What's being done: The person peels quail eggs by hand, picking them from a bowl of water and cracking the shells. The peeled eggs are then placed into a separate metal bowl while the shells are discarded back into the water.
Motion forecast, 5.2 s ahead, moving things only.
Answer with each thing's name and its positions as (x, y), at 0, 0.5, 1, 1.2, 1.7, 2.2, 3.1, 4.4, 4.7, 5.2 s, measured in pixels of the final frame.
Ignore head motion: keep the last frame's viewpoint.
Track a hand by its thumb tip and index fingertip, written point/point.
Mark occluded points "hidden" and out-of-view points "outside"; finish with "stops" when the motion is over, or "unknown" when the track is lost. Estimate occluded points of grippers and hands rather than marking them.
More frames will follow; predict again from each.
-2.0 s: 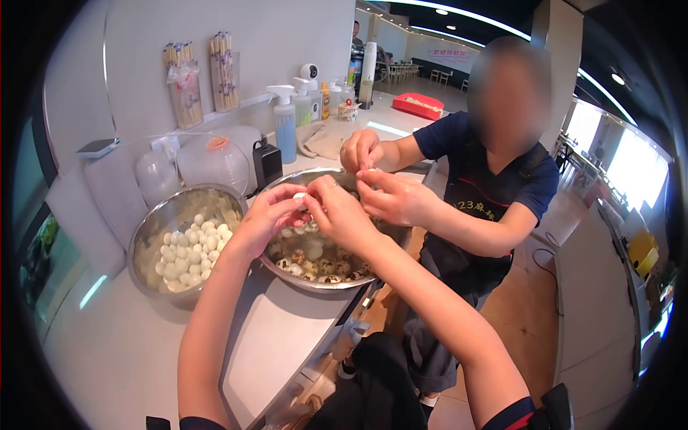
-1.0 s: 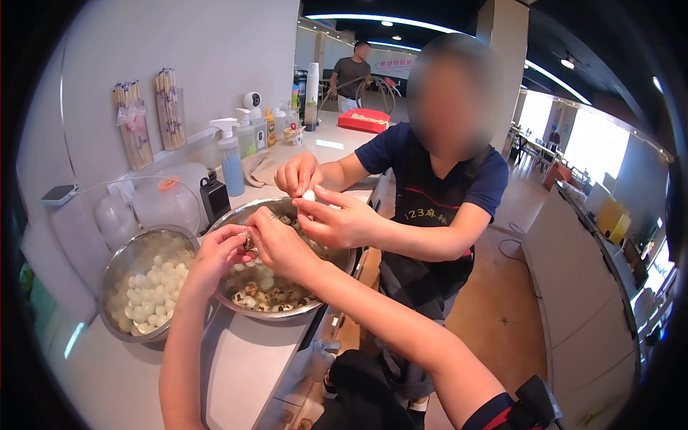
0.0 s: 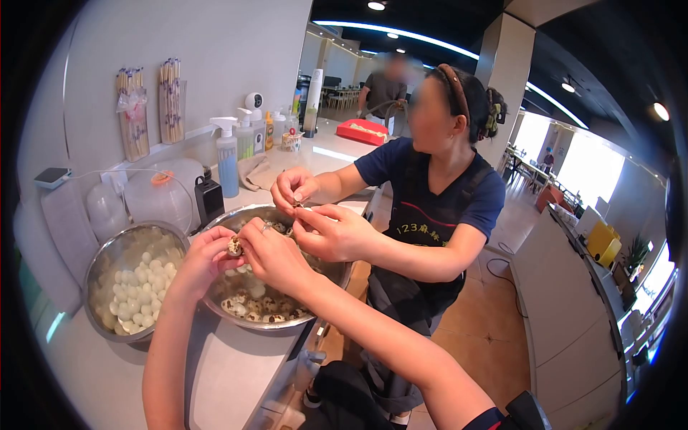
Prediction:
quail egg: (234, 247) (236, 251) (239, 266) hidden hidden hidden (179, 249) hidden hidden hidden
left hand: (233, 238)/(236, 238) (232, 243)/(237, 235) (253, 274)/(251, 275) (251, 288)/(241, 288) (242, 284)/(234, 279) (258, 290)/(257, 290) (193, 236)/(188, 248) (229, 281)/(232, 272) (247, 256)/(250, 247) (236, 242)/(247, 242)
right hand: (245, 244)/(247, 238) (248, 241)/(248, 235) (260, 246)/(261, 241) (270, 275)/(269, 270) (273, 282)/(271, 279) (266, 284)/(267, 278) (275, 276)/(276, 271) (254, 278)/(260, 277) (249, 253)/(257, 247) (249, 250)/(253, 243)

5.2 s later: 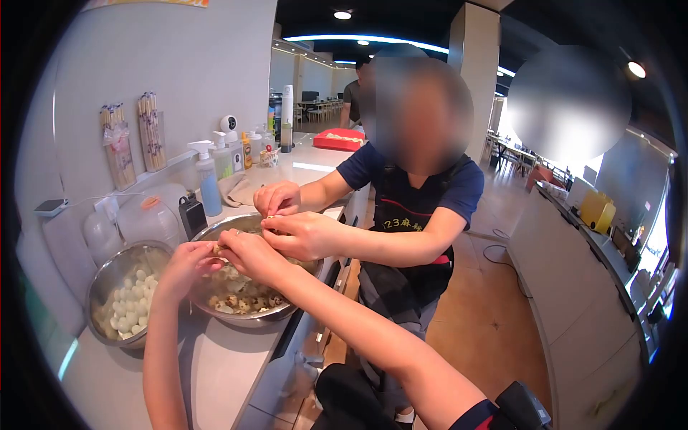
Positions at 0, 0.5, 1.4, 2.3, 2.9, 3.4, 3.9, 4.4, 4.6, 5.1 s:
left hand: (212, 246)/(222, 247) (205, 240)/(211, 241) (206, 240)/(215, 238) (206, 246)/(208, 241) (209, 245)/(213, 242) (213, 241)/(215, 239) (215, 243)/(214, 243) (213, 244)/(215, 242) (213, 243)/(213, 242) (207, 240)/(210, 239)

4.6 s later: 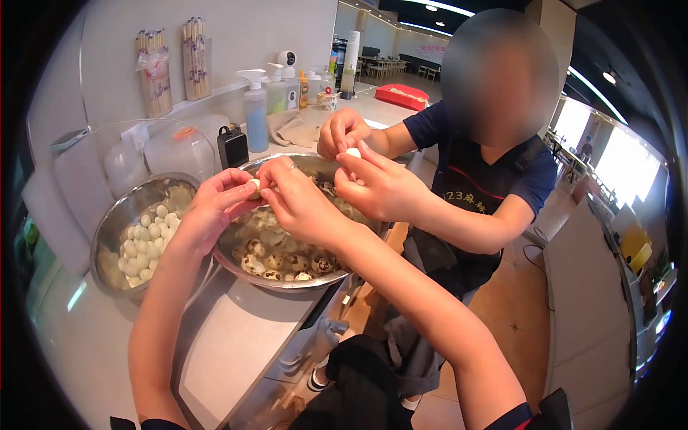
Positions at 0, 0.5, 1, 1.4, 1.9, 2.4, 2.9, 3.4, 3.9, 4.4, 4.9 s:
left hand: (253, 182)/(253, 181) (246, 176)/(250, 176) (248, 176)/(258, 179) (247, 177)/(255, 182) (250, 178)/(257, 182) (250, 180)/(254, 180) (220, 182)/(226, 172) (252, 189)/(257, 181) (249, 180)/(254, 178) (253, 186)/(258, 182) (250, 191)/(256, 175)
right hand: (267, 193)/(268, 184) (263, 198)/(265, 193) (267, 199)/(266, 185) (265, 197)/(266, 189) (264, 197)/(269, 193) (260, 199)/(264, 189) (251, 202)/(255, 186) (261, 201)/(263, 182) (265, 200)/(268, 189) (266, 201)/(268, 185) (263, 190)/(270, 182)

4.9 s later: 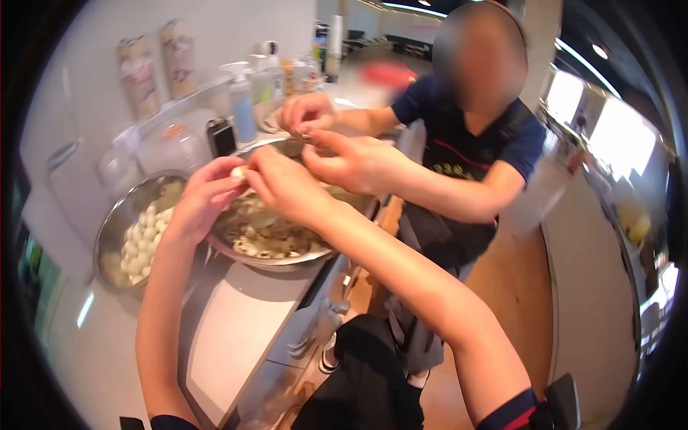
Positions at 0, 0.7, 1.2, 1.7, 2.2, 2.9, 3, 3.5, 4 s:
right hand: (249, 175)/(256, 168) (260, 183)/(257, 168) (255, 187)/(256, 167) (255, 175)/(263, 161) (253, 192)/(254, 173) (266, 176)/(266, 167) (267, 178)/(263, 165) (249, 169)/(256, 165) (269, 147)/(275, 147)

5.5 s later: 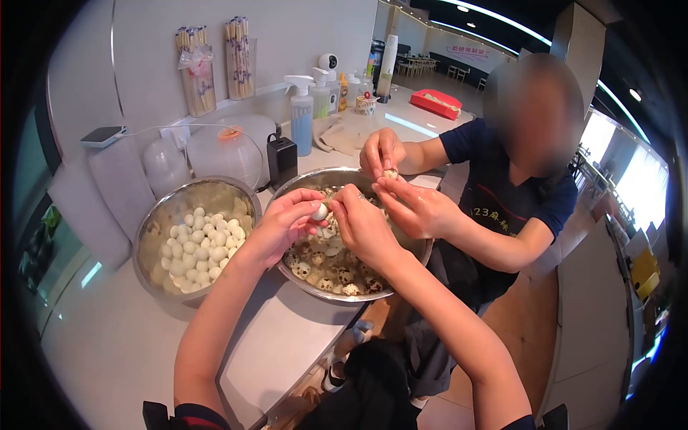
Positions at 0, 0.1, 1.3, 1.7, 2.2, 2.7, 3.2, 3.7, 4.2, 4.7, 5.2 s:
quail egg: (319, 212) (320, 216) (312, 224) hidden hidden hidden hidden hidden hidden hidden hidden
left hand: (318, 205)/(324, 199) (319, 207)/(325, 201) (323, 214)/(325, 220) (327, 259)/(318, 263) (322, 259)/(314, 255) (323, 263)/(318, 259) (312, 259)/(314, 254) (336, 259)/(332, 256) (206, 237)/(206, 237) (303, 254)/(302, 246) (306, 252)/(316, 245)
right hand: (333, 206)/(342, 204) (332, 206)/(342, 205) (347, 200)/(354, 199) (340, 217)/(346, 215) (352, 252)/(350, 244) (350, 247)/(348, 229) (354, 250)/(355, 245) (352, 242)/(353, 238) (346, 236)/(353, 230) (338, 229)/(341, 227) (333, 250)/(332, 244)

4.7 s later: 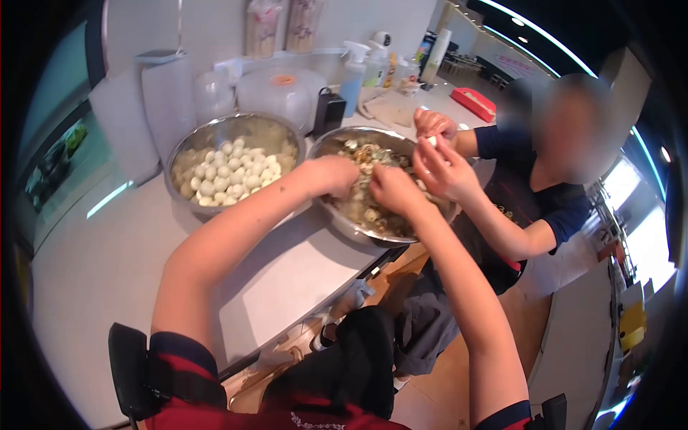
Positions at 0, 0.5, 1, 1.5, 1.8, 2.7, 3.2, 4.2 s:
quail egg: hidden hidden hidden hidden (364, 174) hidden hidden (368, 160)
left hand: (337, 195)/(337, 189) (341, 194)/(350, 191) (328, 199)/(329, 195) (335, 199)/(337, 194) (370, 174)/(357, 187) (353, 181)/(354, 179) (371, 163)/(360, 177) (369, 148)/(372, 159)
right hand: (373, 181)/(375, 180) (364, 199)/(364, 194) (369, 199)/(369, 196) (370, 197)/(369, 195) (362, 188)/(369, 175) (355, 201)/(350, 192) (363, 179)/(370, 169) (373, 164)/(376, 155)

